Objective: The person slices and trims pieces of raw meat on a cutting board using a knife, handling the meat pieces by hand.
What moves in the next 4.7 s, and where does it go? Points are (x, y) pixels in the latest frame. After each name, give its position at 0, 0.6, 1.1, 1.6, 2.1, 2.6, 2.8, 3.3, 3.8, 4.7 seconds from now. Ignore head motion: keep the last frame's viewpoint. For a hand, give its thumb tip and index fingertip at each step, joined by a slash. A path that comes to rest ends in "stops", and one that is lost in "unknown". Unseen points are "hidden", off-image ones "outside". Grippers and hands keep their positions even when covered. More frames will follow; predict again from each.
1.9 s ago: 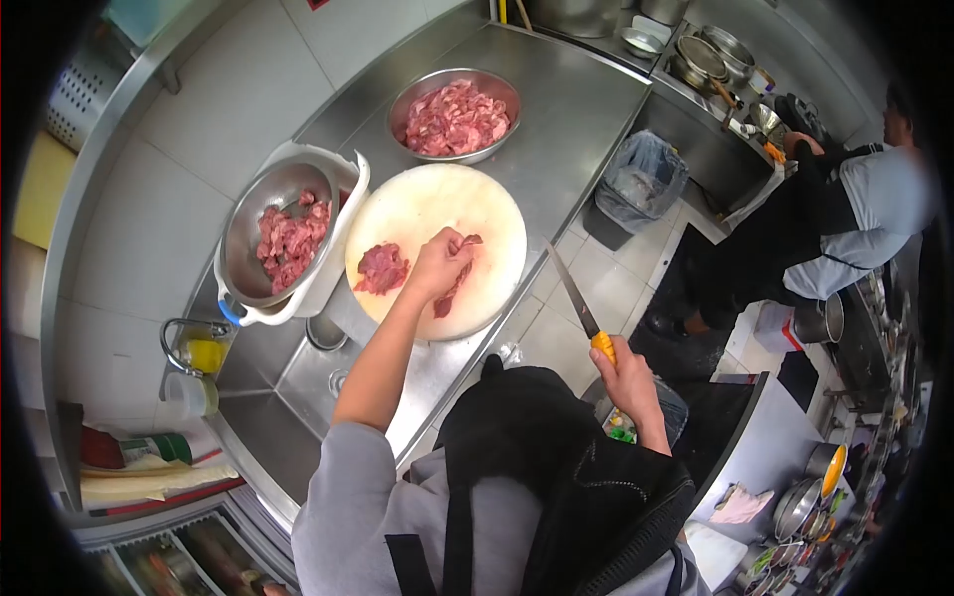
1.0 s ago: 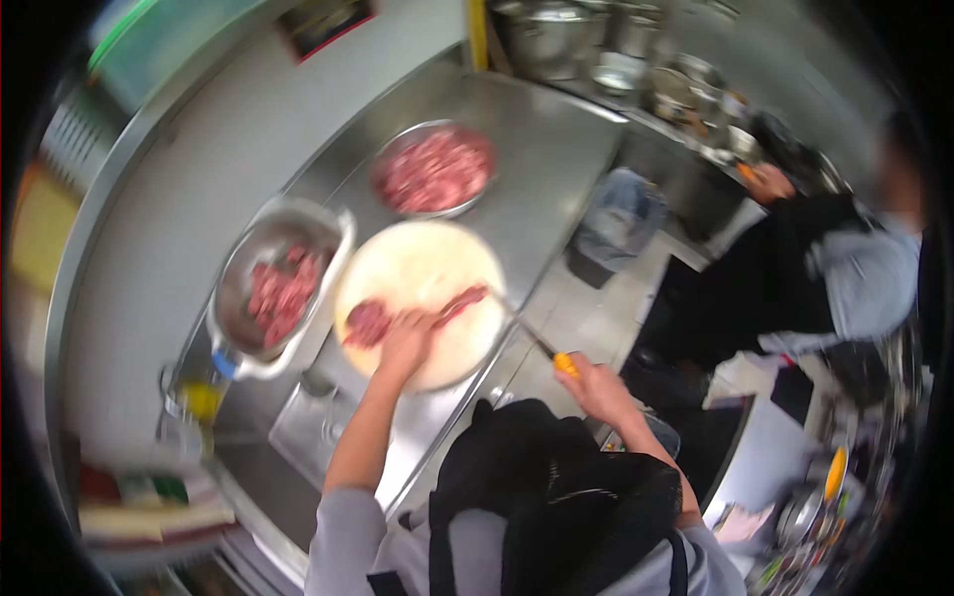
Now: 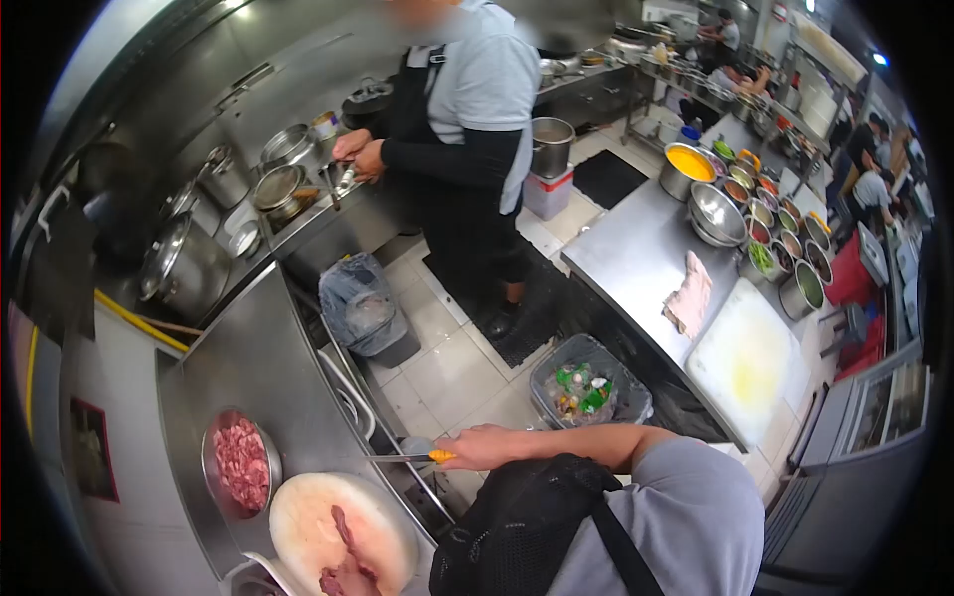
knife with yellow handle: (416, 457) (385, 492) (368, 506) (372, 505) (385, 490) (379, 507) (382, 520) (360, 508) (375, 521) hidden
long strip of raw meat: (346, 536) (349, 537) (350, 541) (351, 545) (328, 549) (344, 549) (343, 544) (346, 543) (341, 540) (343, 527)
left hand: (350, 573)/(342, 555) (368, 569)/(372, 574) (368, 572)/(372, 577) (366, 580)/(366, 582) (337, 550)/(317, 548) (366, 572)/(353, 575) (371, 567)/(352, 573) (378, 565)/(359, 573) (373, 555)/(361, 557) (358, 544)/(360, 548)
right hand: (444, 468)/(446, 451) (427, 492)/(426, 475) (407, 506)/(407, 487) (409, 504)/(403, 486) (427, 492)/(416, 475) (414, 499)/(398, 487) (414, 509)/(401, 498) (390, 498)/(381, 487) (400, 508)/(388, 499) unknown

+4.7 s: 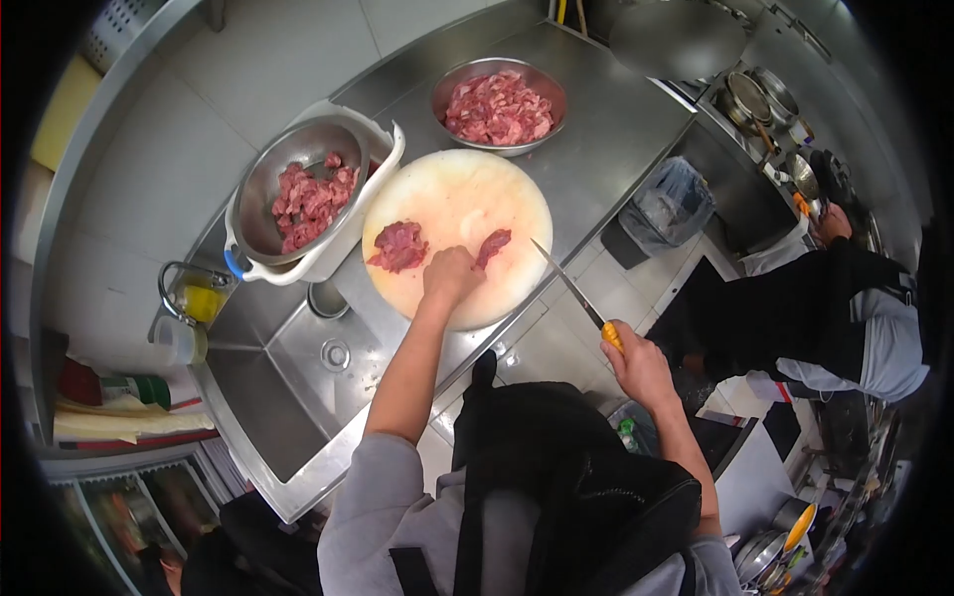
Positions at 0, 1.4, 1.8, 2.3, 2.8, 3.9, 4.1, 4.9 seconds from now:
knife with yellow handle: hidden (608, 309) (591, 316) (580, 325) (581, 329) (554, 315) (554, 311) (533, 287)
left hand: (473, 268)/(467, 270) (460, 266)/(456, 259) (482, 277)/(469, 268) (477, 274)/(468, 272) (444, 264)/(465, 246) (470, 277)/(461, 276) (474, 278)/(464, 276) (465, 272)/(461, 279)

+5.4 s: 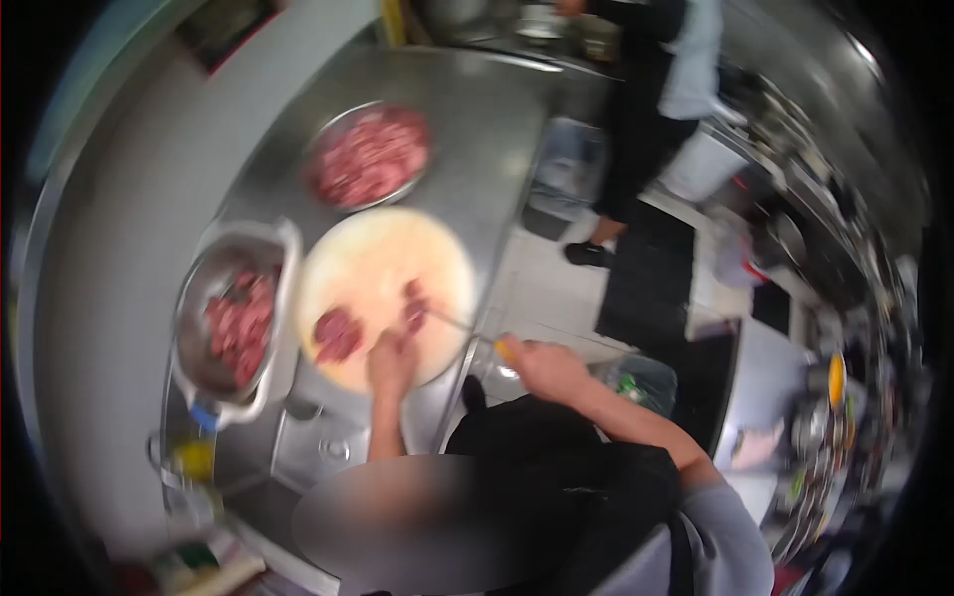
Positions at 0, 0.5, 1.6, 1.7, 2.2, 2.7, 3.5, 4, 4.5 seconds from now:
knife with yellow handle: (474, 332) (487, 334) (484, 321) (488, 320) (489, 315) (500, 306) (488, 317) (453, 332) (440, 319)
left hand: (406, 338)/(400, 344) (412, 324)/(400, 326) (391, 309)/(383, 318) (392, 306)/(378, 311) (429, 324)/(410, 321) (402, 280)/(397, 292) (399, 312)/(399, 321) (396, 319)/(389, 316) (398, 314)/(395, 314)
right hand: (508, 367)/(509, 347) (513, 374)/(518, 353) (512, 365)/(517, 347) (515, 364)/(520, 346) (514, 357)/(519, 338) (523, 356)/(527, 335) (521, 352)/(522, 327) (494, 359)/(493, 339) (491, 339)/(482, 323)

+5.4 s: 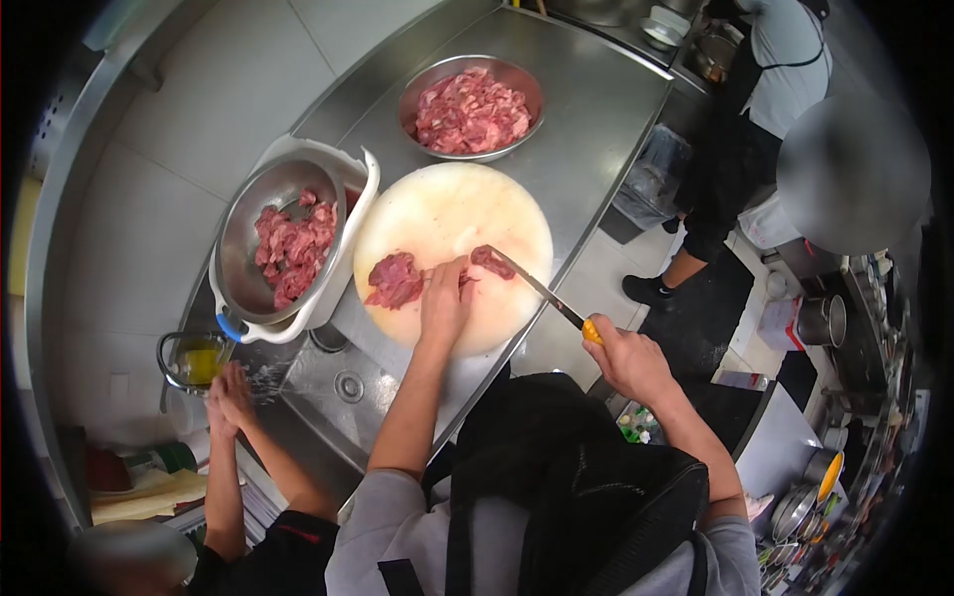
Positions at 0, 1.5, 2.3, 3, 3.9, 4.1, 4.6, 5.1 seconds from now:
knife with yellow handle: (559, 302) (614, 335) (606, 322) (569, 316) (591, 317) (581, 317) (602, 340) (633, 375)
long strip of raw meat: (493, 262) (493, 262) (493, 262) (493, 262) (493, 262) (493, 262) (493, 262) (518, 288)
small piece of raw meat: (465, 279) hidden (379, 69) (391, 63) (444, 94) hidden hidden hidden
left hand: (468, 282)/(461, 263) (438, 106)/(435, 98) (392, 60)/(391, 55) (401, 56)/(393, 51) (457, 95)/(460, 83) (464, 116)/(461, 88) (463, 174)/(462, 146) (528, 308)/(542, 290)
right hand: (589, 346)/(600, 331) (617, 382)/(625, 372) (612, 371)/(620, 357) (590, 365)/(597, 342) (599, 370)/(606, 351) (591, 370)/(598, 351) (618, 388)/(621, 366) (636, 420)/(642, 402)

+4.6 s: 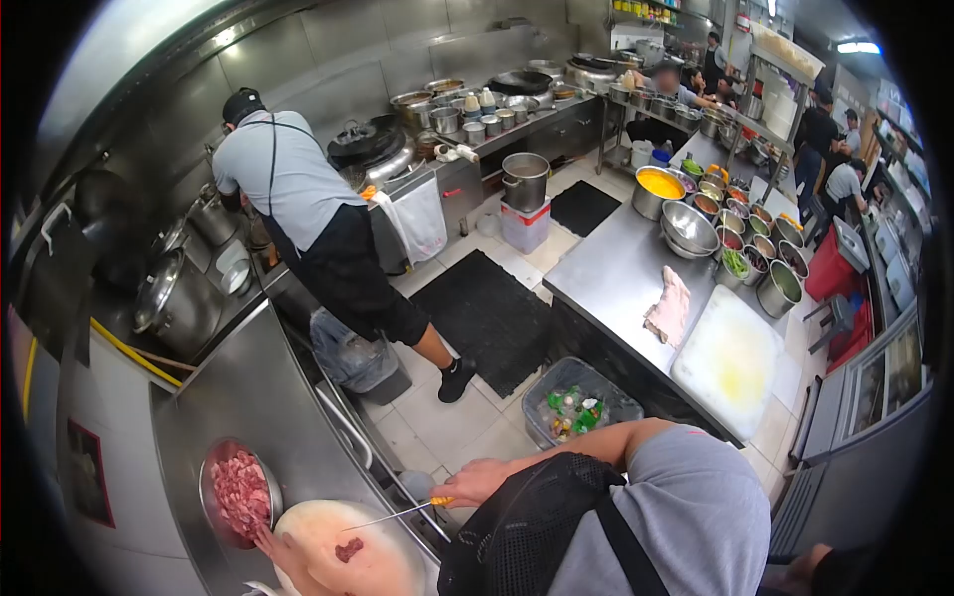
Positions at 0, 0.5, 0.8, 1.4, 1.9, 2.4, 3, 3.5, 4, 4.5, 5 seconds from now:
knife with yellow handle: (404, 513) (449, 486) (439, 511) (426, 538) (399, 541) (389, 544) (383, 549) (387, 539) (401, 561) (403, 561) (424, 546)
long strip of raw meat: (349, 550) (358, 549) (354, 553) (360, 560) (360, 560) (362, 563) (364, 565) (364, 571) (359, 558) stops
left hand: (282, 533)/(261, 523) (368, 553)/(357, 540) (356, 571)/(351, 564) (373, 580)/(373, 584) (372, 575)/(365, 572) (370, 573)/(362, 571) (374, 583)/(369, 580) outside (370, 576)/(363, 577) (358, 582)/(361, 585) (368, 584)/(357, 582)
right hand: (451, 507)/(437, 497) (495, 487)/(483, 477) (489, 516)/(478, 505) (475, 546)/(465, 530) (446, 546)/(440, 531) (433, 547)/(426, 532) (430, 546)/(422, 532) (427, 540)/(415, 526) (436, 557)/(428, 544) (438, 556)/(434, 544) (462, 542)/(454, 527)

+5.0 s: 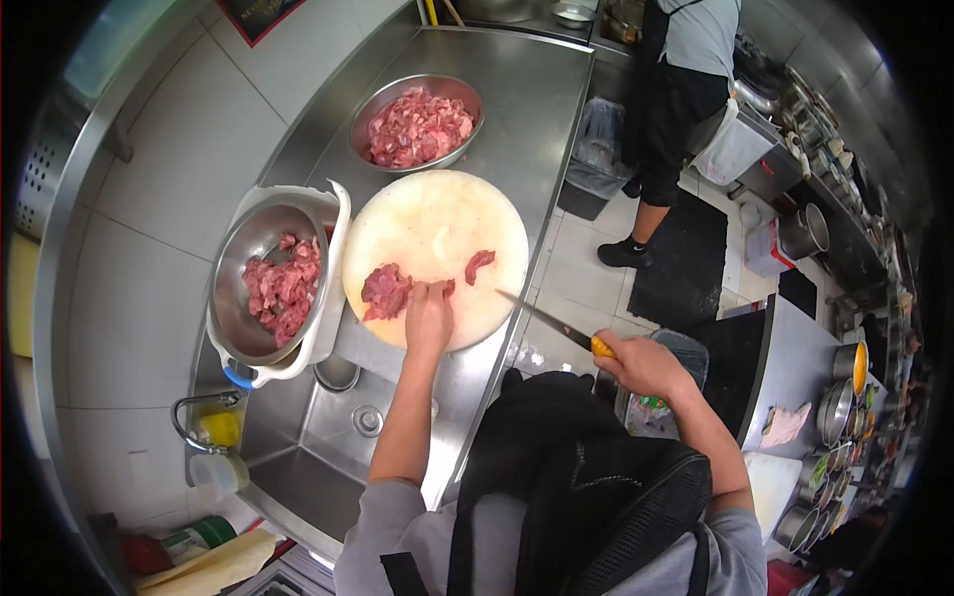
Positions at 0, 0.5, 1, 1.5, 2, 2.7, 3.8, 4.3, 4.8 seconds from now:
knife with yellow handle: (563, 326) (608, 332) (595, 341) (532, 302) (544, 300) (560, 302) (529, 300) (511, 299) (508, 310)
left hand: (447, 296)/(441, 284) (480, 256)/(479, 248) (402, 288)/(383, 266) (421, 286)/(388, 259) (279, 267)/(282, 260) (318, 233)/(320, 230) (252, 278)/(256, 266) (351, 251)/(353, 243) (352, 252)/(353, 244)
right hand: (600, 361)/(604, 344) (627, 369)/(634, 350) (611, 372)/(616, 350) (558, 345)/(557, 317) (567, 344)/(570, 314) (582, 349)/(588, 328) (564, 347)/(567, 320) (548, 346)/(550, 320) (546, 355)/(546, 331)

